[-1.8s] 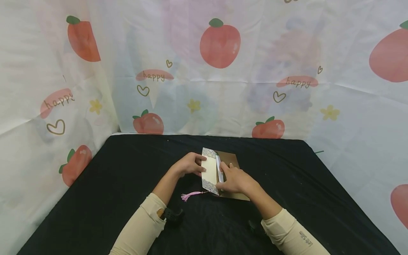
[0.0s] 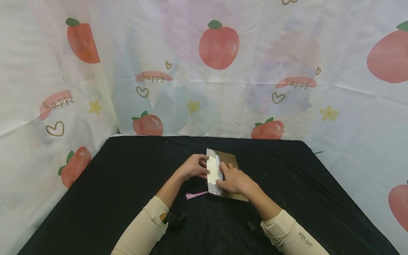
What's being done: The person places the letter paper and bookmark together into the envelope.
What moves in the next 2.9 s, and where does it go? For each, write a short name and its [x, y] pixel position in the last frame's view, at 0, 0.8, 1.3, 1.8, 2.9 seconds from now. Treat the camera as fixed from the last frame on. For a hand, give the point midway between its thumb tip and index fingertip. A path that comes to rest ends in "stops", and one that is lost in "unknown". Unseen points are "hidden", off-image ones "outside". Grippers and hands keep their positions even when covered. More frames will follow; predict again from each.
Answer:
left hand: [217, 165] [220, 166] [222, 167] stops

